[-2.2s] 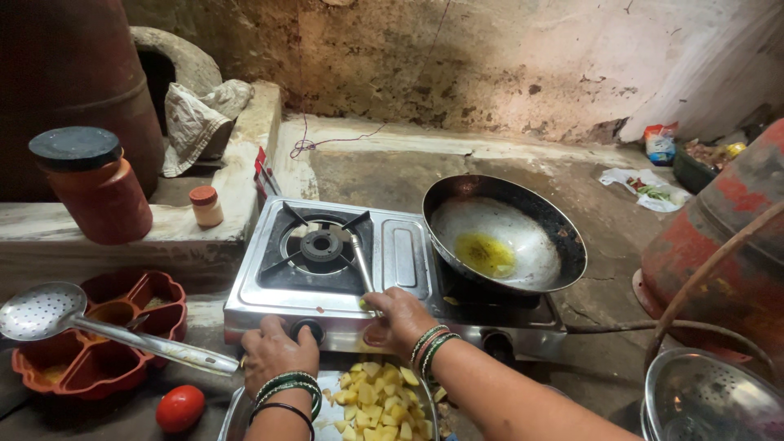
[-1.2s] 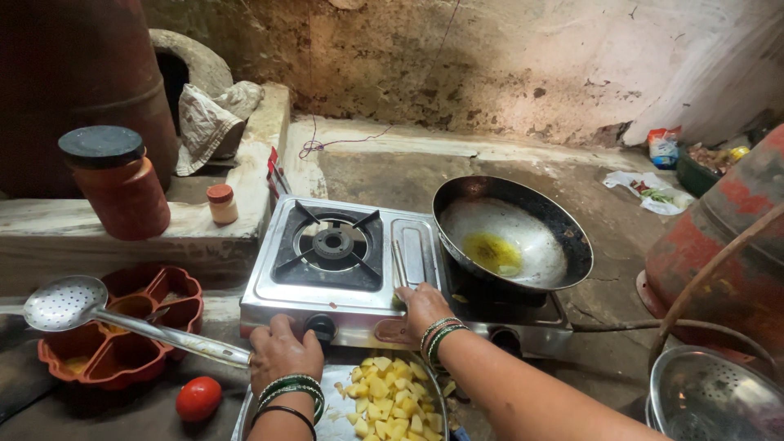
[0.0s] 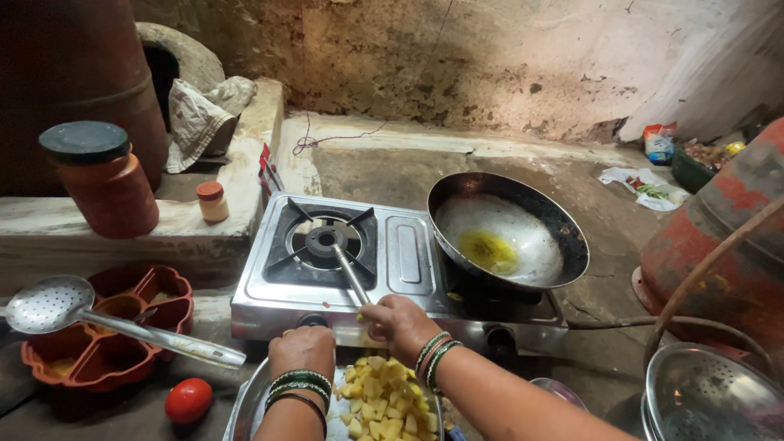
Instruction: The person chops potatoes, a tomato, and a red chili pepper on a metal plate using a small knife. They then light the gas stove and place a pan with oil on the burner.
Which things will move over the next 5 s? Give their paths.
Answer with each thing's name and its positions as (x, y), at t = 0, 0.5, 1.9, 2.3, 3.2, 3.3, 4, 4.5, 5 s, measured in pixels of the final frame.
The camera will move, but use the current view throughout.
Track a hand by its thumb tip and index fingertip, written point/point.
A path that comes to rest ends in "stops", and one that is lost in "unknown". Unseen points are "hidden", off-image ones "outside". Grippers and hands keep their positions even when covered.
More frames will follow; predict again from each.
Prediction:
steel gas lighter with green handle: (355, 284) (352, 287) (351, 286) (352, 284) (357, 271) (363, 266) (407, 266) (403, 259) (412, 261)
left hand: (318, 345)/(320, 349) (318, 339)/(320, 345) (317, 331)/(307, 345) (315, 314)/(295, 317) (316, 305)/(289, 293) (318, 305)/(290, 291) (327, 296)/(297, 280) (341, 277)/(311, 255) (395, 252)/(364, 245)
right hand: (378, 331)/(360, 320) (384, 334)/(359, 325) (371, 332)/(355, 321) (371, 327)/(356, 318) (372, 332)/(359, 313) (378, 333)/(365, 306) (412, 308)/(403, 287) (402, 305)/(395, 273) (512, 229)/(517, 224)

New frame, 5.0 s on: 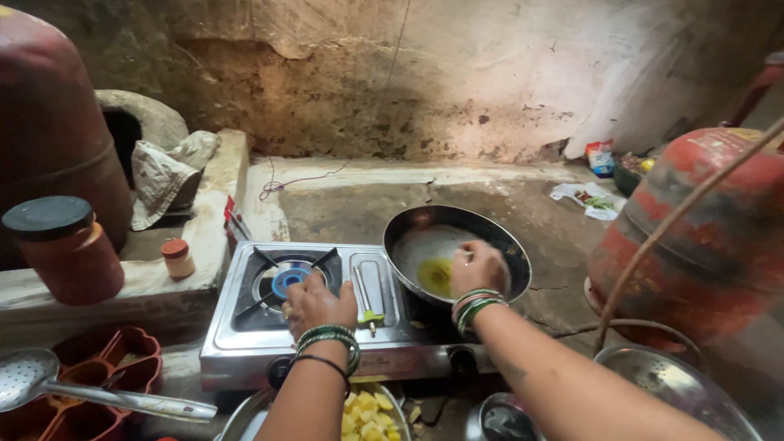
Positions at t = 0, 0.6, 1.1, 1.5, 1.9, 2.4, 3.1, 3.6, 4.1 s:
black-rimmed metal pan: (451, 255) (451, 259) (456, 254) (439, 251) (376, 239) (305, 250) (293, 252) stops
left hand: (349, 285)/(320, 280) (409, 280)/(381, 294) (423, 282)/(400, 286) (394, 288)/(384, 284) (331, 283)/(325, 281) (260, 302)/(254, 300) (248, 303)/(243, 301) (250, 297)/(232, 302) (242, 284)/(181, 283)
right hand: (458, 251)/(463, 246) (503, 287)/(499, 290) (504, 291)/(501, 291) (488, 289)/(487, 286) (430, 278)/(430, 272) (371, 280)/(370, 278) (360, 276)/(357, 272) (356, 269)/(357, 277) (376, 261)/(391, 266)

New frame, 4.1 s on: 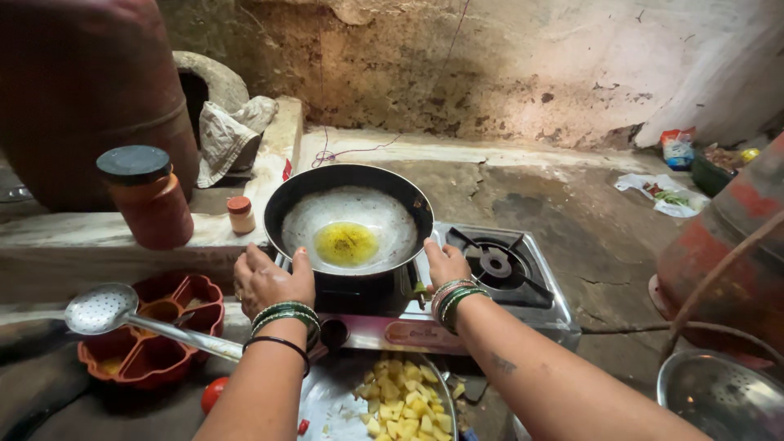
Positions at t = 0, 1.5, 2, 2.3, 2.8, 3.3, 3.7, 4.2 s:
small steel bowl: hidden hidden hidden hidden outside outside outside (183, 440)
left hand: (302, 252)/(248, 246) (80, 375)/(61, 383) (88, 388)/(63, 391) (86, 380)/(61, 384) (117, 382)/(98, 379) (147, 384)/(116, 380) (141, 390)/(109, 387) (176, 341)/(154, 341)
right hand: (428, 241)/(441, 248) outside outside outside outside outside outside (253, 355)/(260, 348)

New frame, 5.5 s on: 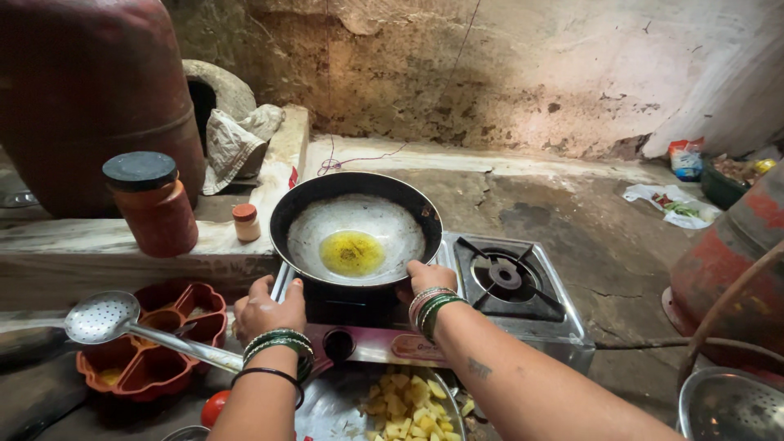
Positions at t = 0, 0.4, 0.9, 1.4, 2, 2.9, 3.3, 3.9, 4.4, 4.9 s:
black-rimmed metal pan: (355, 230) (353, 227) (354, 228) (364, 236) (368, 244) (401, 223) (403, 215) (401, 198) (396, 186) (395, 182)
small steel bowl: (187, 435) (187, 435) (187, 435) (187, 435) (187, 435) (303, 303) (315, 292) (325, 288) (328, 286) (331, 286)
left hand: (298, 284)/(269, 279) (280, 285)/(249, 284) (273, 292)/(244, 290) (215, 339)/(190, 341) (191, 416)/(168, 419) (277, 306)/(267, 304) (297, 291)/(291, 289) (302, 289)/(295, 288) (304, 287)/(296, 287) (307, 283)/(298, 285)
right hand: (408, 265)/(406, 269) (405, 258)/(406, 265) (407, 260)/(409, 264) (426, 263)/(431, 267) (438, 261)/(441, 266) (480, 216)/(477, 223) (491, 196)/(490, 206) (494, 168)/(495, 177) (487, 149)/(487, 156) (483, 144)/(483, 150)

